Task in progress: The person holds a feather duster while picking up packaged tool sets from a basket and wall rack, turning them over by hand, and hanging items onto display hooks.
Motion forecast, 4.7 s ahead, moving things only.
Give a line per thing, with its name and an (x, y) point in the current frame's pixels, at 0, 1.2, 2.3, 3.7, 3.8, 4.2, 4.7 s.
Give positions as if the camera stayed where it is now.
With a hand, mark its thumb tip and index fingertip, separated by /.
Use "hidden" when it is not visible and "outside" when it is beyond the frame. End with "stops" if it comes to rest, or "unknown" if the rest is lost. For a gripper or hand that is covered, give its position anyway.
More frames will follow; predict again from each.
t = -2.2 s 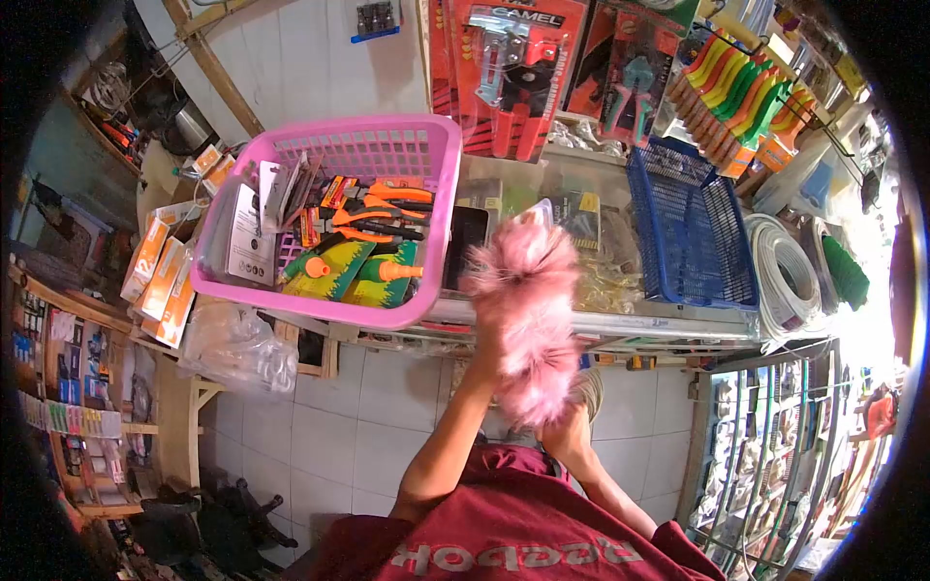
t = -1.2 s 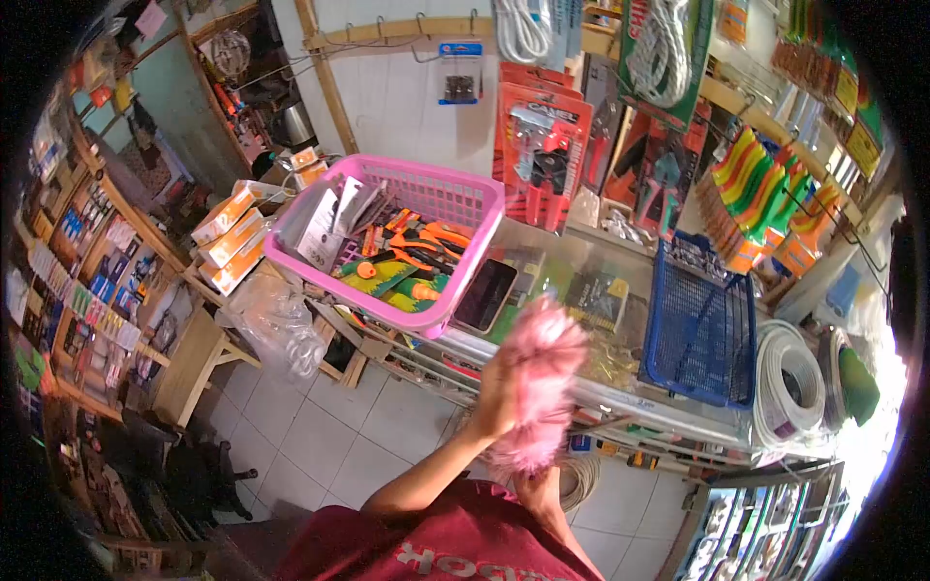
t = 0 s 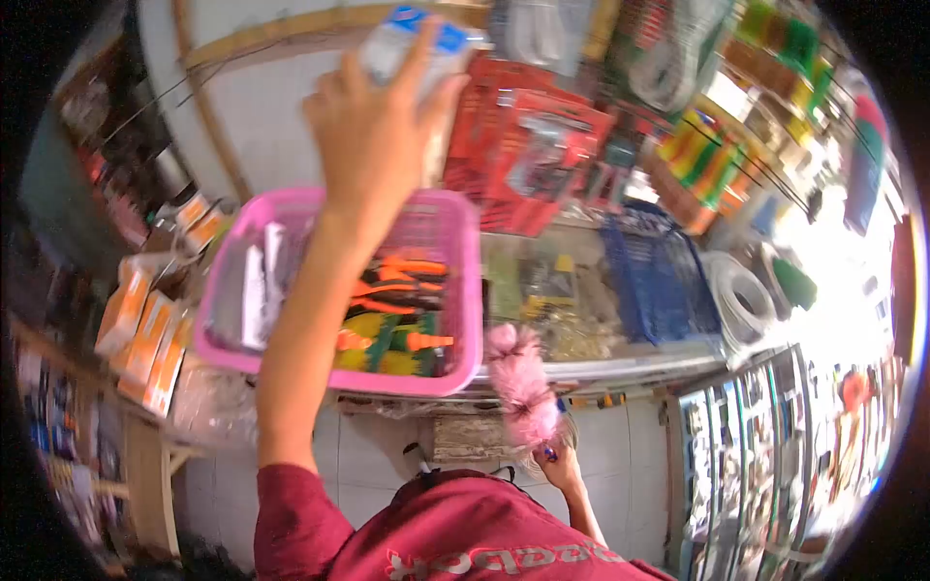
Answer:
pink feather duster: (523, 389) (519, 409) (533, 419) hidden hidden (505, 456) (455, 441)
blue and white blister pack: (414, 51) (412, 68) (409, 74) (408, 95) stops
left hand: (447, 84)/(435, 28) (458, 99)/(448, 39) (454, 101)/(396, 45) (307, 234)/(292, 208) (292, 250)/(283, 231) (285, 258)/(284, 245) (288, 258)/(289, 251)
right hand: (536, 452)/(541, 453) (548, 472)/(552, 472) (539, 478)/(547, 481) (570, 487)/(571, 485) (564, 482)/(566, 480) (527, 465)/(529, 462) (486, 466)/(488, 462)

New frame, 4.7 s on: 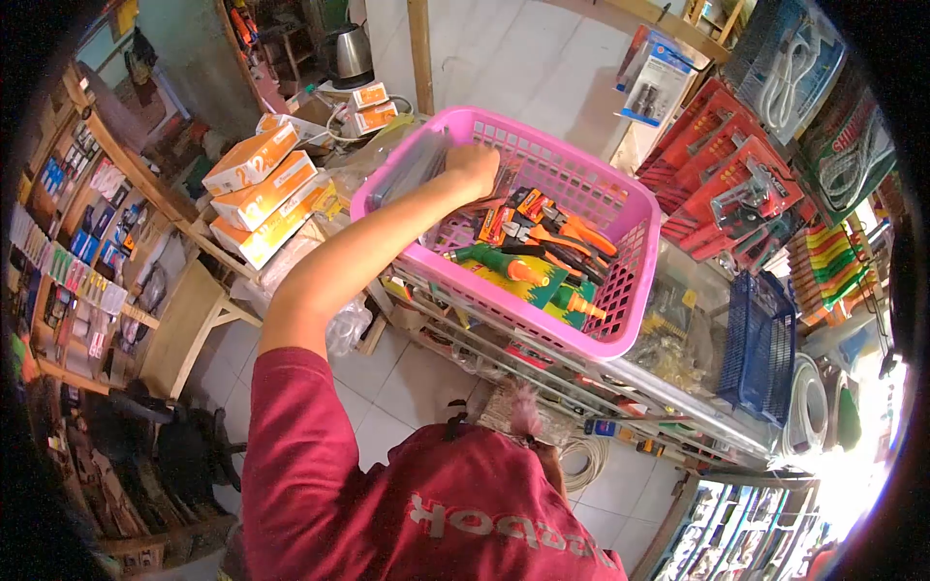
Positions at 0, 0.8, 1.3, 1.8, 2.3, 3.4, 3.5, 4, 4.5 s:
pink feather duster: (525, 414) (560, 424) (561, 472) (681, 407) (537, 385) (620, 340) (621, 338) (483, 337) (425, 351)
white pack of gold screwdriver bits: hidden (510, 263) (514, 315) (406, 319) (500, 386) (546, 240) stops
orange Camel screwdriver bit pack: hidden (486, 184) (486, 184) (486, 184) hidden (494, 160) (500, 153) (438, 248) (362, 379)
left hand: (479, 174)/(480, 168) (509, 237)/(556, 228) (446, 283)/(561, 274) (375, 330)/(425, 264) (481, 403)/(504, 329) (474, 186)/(475, 180) (479, 176)/(478, 165) (400, 345)/(433, 306) (305, 397)/(357, 349)
right hand: (540, 449)/(543, 447) (546, 473)/(552, 470) (567, 451)/(578, 443) (550, 398)/(558, 374) (561, 444)/(560, 417) (558, 442)/(555, 443) (546, 446)/(539, 438) (504, 428)/(496, 424) (488, 418)/(486, 410)

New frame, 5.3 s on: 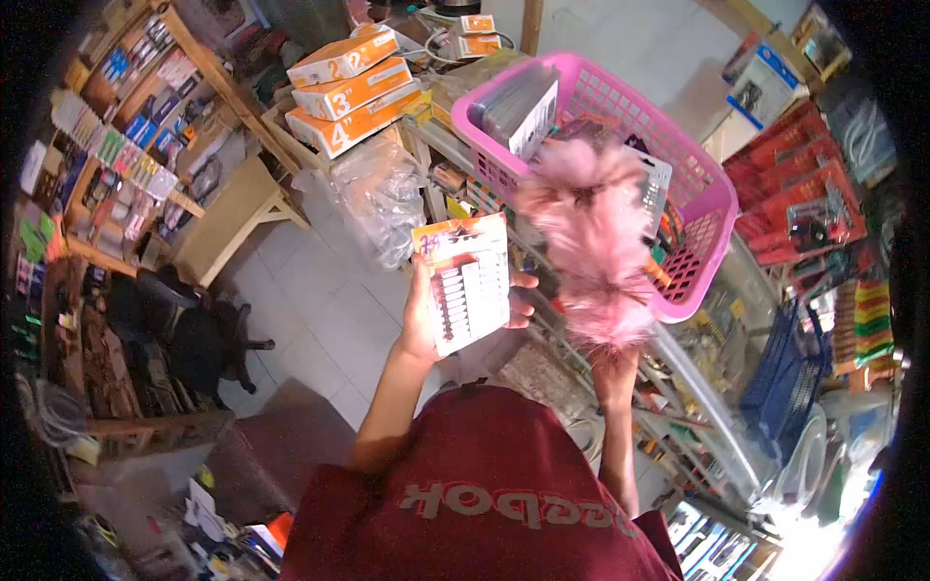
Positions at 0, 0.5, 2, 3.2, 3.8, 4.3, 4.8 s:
pink feather duster: (593, 240) (602, 241) (665, 217) (359, 240) (392, 222) (375, 220) (440, 240)
orange Camel screwdriver bit pack: (465, 283) (464, 288) (471, 255) (302, 164) (356, 142) (337, 268) (336, 276)
left hand: (410, 253)/(509, 246) (424, 239)/(494, 221) (399, 230)/(493, 194) (247, 214)/(301, 165) (318, 187)/(354, 153) (301, 201)/(354, 203) (295, 202)/(360, 205)
right hand: (599, 339)/(597, 326) (591, 340)/(599, 322) (588, 372)/(575, 353) (436, 323)/(439, 294) (453, 305)/(458, 284) (463, 274)/(466, 259) (520, 305)/(524, 296)

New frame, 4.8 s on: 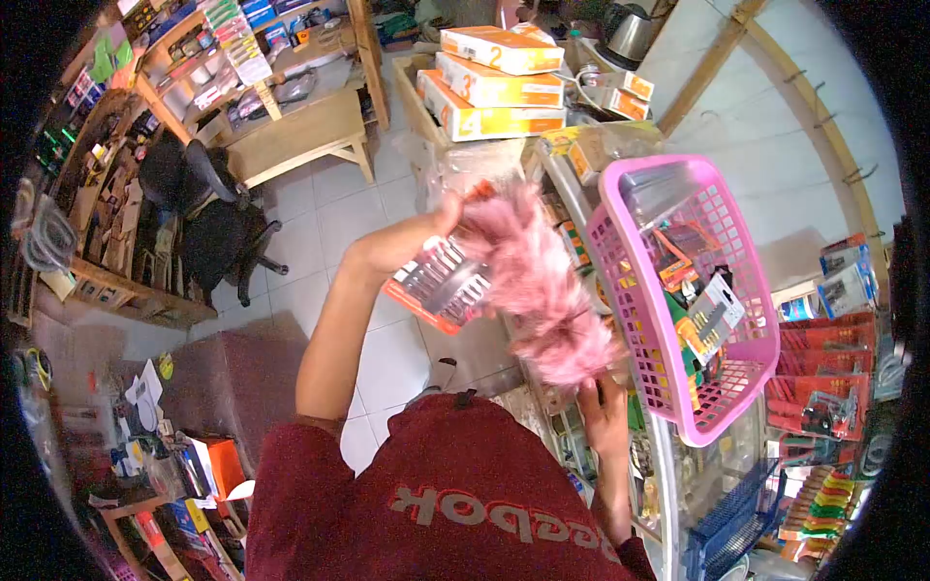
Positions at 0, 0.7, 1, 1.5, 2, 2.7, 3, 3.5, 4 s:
pink feather duster: (538, 283) (588, 303) (560, 328) (629, 307) (586, 319) (541, 303) (573, 314) (583, 299) (593, 294)
orange Camel screwdriver bit pack: (442, 279) (583, 292) (568, 260) (571, 321) (552, 310) (507, 319) (485, 308) (443, 297) (531, 339)
left hand: (454, 192)/(505, 225) (587, 277)/(617, 261) (554, 280)/(595, 248) (529, 296)/(581, 263) (519, 271)/(569, 258) (490, 270)/(533, 256) (467, 301)/(497, 259) (413, 272)/(449, 225) (526, 321)/(545, 296)
right hand: (582, 378)/(586, 369) (592, 412)/(590, 407) (575, 432)/(575, 427) (609, 421)/(602, 414) (579, 426)/(588, 413) (560, 420)/(569, 409) (569, 410)/(582, 397) (550, 393)/(560, 372) (571, 391)/(574, 382)

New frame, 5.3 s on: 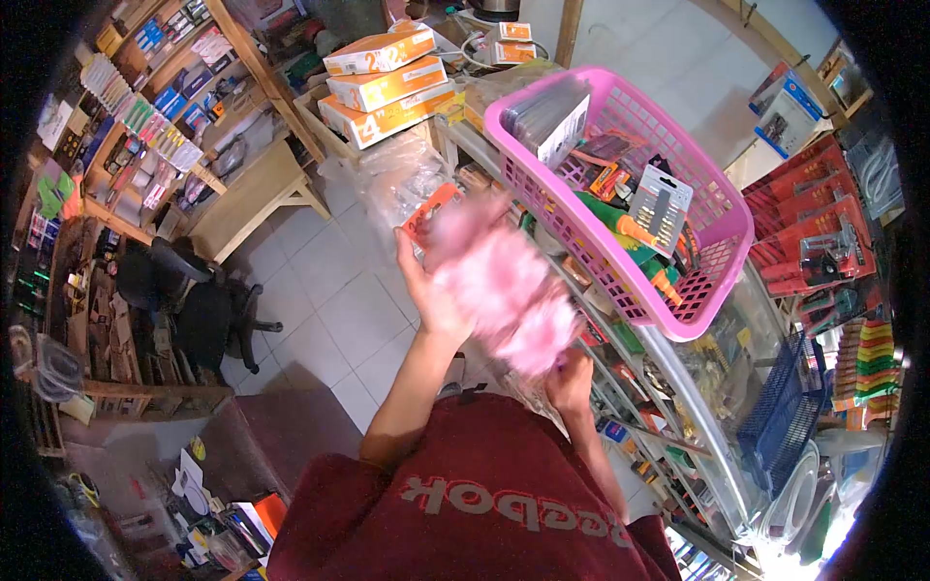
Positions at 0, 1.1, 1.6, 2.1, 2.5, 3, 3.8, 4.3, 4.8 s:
pink feather duster: (501, 283) (466, 265) (455, 268) (507, 267) (528, 236) (557, 192) (620, 209) (659, 230) (543, 301)
orange Camel screwdriver bit pack: (436, 225) (443, 314) (408, 281) (429, 246) (435, 223) (486, 267) (534, 280) (537, 265) (495, 191)
left hand: (396, 233)/(460, 205) (426, 243)/(480, 226) (370, 249)/(407, 232) (382, 198)/(451, 189) (350, 181)/(451, 146) (453, 266)/(499, 172) (528, 313)/(552, 251) (525, 269)/(563, 207) (455, 167)/(521, 131)
right hand: (548, 362)/(553, 358) (507, 356)/(509, 349) (488, 346)/(496, 340) (516, 348)/(519, 353) (522, 332)/(516, 340) (520, 296)/(508, 301) (555, 313)/(549, 328) (585, 316)/(572, 314) (550, 381)/(550, 360)

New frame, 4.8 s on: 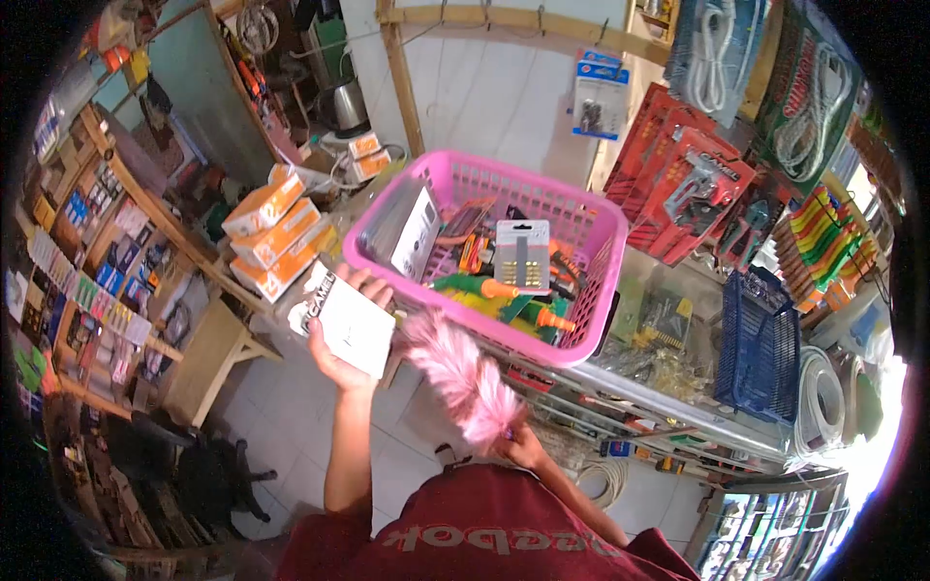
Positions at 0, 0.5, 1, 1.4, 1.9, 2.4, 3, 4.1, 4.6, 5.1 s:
pink feather duster: (462, 378) (491, 420) (540, 428) (550, 435) (562, 443) (500, 432) (564, 475) (431, 352) (501, 303) (300, 326)
orange Camel screwdriver bit pack: (346, 321) (462, 38) (474, 56) (521, 68) (529, 63) (526, 73) stops
orange Camel screwdriver bit pack: (466, 222) (466, 222) (466, 222) (466, 222) hidden hidden hidden (404, 302) (412, 307) (403, 310)
left hand: (302, 320)/(348, 266) (492, 53)/outside (519, 51)/(471, 15) (564, 67)/(493, 34) (563, 63)/(497, 29) (510, 245)/(505, 184) (497, 232)/(478, 198) (345, 323)/(389, 298) (360, 319)/(404, 293) (371, 310)/(413, 296)
right hand: (498, 441)/(490, 423) (531, 460)/(536, 458) (573, 472)/(572, 466) (577, 483)/(578, 477) (576, 494)/(579, 490) (522, 482)/(528, 480) (489, 479)/(480, 482) (455, 429)/(461, 431) (488, 397)/(486, 398) (411, 408)/(408, 341)

